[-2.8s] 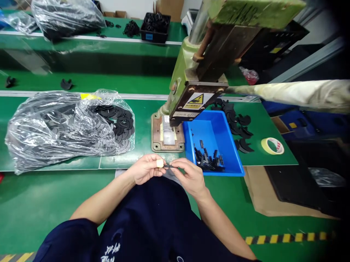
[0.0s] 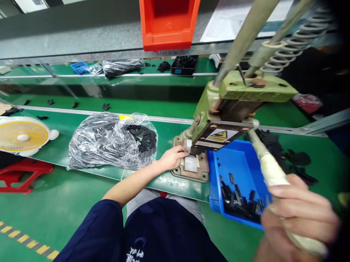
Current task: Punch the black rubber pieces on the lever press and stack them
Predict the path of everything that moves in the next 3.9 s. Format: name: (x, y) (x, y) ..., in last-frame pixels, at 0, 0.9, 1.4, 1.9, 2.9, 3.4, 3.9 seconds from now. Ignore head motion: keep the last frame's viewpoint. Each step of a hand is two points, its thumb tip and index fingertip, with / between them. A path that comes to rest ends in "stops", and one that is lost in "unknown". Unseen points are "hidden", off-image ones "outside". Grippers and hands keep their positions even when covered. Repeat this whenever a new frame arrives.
cloth-wrapped press lever: (273, 173) (258, 173) (258, 174) (259, 172) stops
left hand: (180, 157)/(190, 156) (148, 147)/(149, 145) (160, 151)/(155, 148) (158, 150)/(161, 146) (190, 151)/(181, 149) (186, 153)/(181, 151) (185, 152)/(182, 148)
right hand: (279, 230)/(273, 226) (253, 213)/(257, 220) (251, 210)/(256, 219) (247, 208)/(256, 218) (253, 209)/(261, 222) unknown

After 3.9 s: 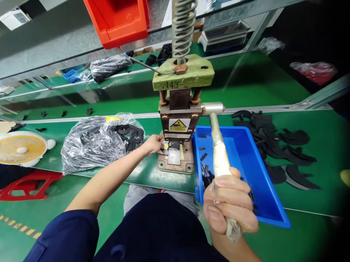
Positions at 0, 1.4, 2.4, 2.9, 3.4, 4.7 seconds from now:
cloth-wrapped press lever: (221, 159) (218, 160) (220, 159) (220, 158) (222, 161) (266, 128)
curved black rubber piece: (165, 151) (168, 150) (168, 150) (168, 150) (169, 151) (153, 173)
curved black rubber piece: hidden hidden (171, 144) (171, 144) (165, 148) (144, 173)
left hand: (169, 147)/(165, 143) (130, 132)/(131, 133) (168, 147)/(167, 142) (168, 148)/(171, 144) (168, 148)/(165, 144) (150, 174)/(154, 172)

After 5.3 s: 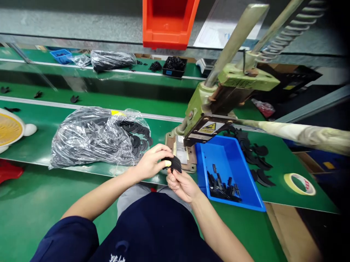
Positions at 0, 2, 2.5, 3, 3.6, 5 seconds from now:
curved black rubber piece: (174, 164) (114, 98) (107, 100) (103, 99) stops
curved black rubber piece: (173, 162) (113, 98) (106, 100) (103, 98) stops
left hand: (170, 161)/(173, 157) (117, 101)/(114, 101) (107, 99)/(103, 99) (133, 119)/(136, 118) (159, 159)/(162, 159) (192, 184)/(198, 184)

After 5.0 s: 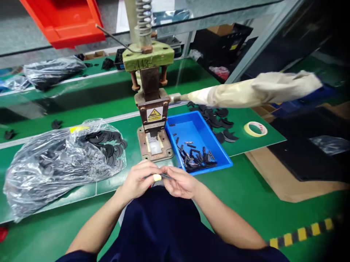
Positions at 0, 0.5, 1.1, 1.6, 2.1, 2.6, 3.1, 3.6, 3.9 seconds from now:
cloth-wrapped press lever: (246, 92) (246, 92) (246, 92) (246, 92) (236, 100) (191, 134) stops
small black clip: (166, 176) (159, 175) (146, 157) (150, 140) (153, 139) stops
left hand: (160, 177)/(164, 174) (153, 176)/(156, 174) (143, 160)/(145, 160) (146, 142)/(149, 142) (145, 146)/(152, 141) (145, 146)/(153, 142) (125, 145)/(123, 143) (126, 148)/(128, 145) (128, 148)/(131, 147)
right hand: (168, 169)/(159, 173) (160, 178)/(160, 174) (158, 168)/(159, 165) (168, 170)/(167, 169) (231, 126)/(237, 85) (195, 164)/(197, 171) (194, 164)/(197, 170) (191, 165)/(195, 170) (191, 165)/(195, 169)

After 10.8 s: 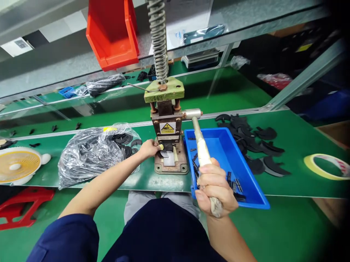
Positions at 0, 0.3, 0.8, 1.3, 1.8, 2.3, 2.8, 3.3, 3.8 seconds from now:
cloth-wrapped press lever: (204, 154) (202, 152) (241, 121) (232, 125) stops
small black clip: (168, 147) (168, 147) hidden hidden hidden hidden (163, 183) (164, 178) (159, 170)
curved black rubber piece: hidden (163, 153) (157, 153) (152, 164) (151, 171) (154, 168) (152, 175) (149, 173) (150, 168)
curved black rubber piece: hidden (161, 149) (157, 151) (152, 162) (151, 169) (153, 165) (153, 173) (150, 170) (150, 166)
right hand: (196, 188)/(201, 195) (198, 188)/(202, 195) (195, 159)/(234, 132) (156, 169)/(155, 174) (150, 177)/(150, 181) (152, 174)/(150, 176) (151, 183)/(151, 188) (151, 184)/(150, 189) (155, 171)/(158, 173)

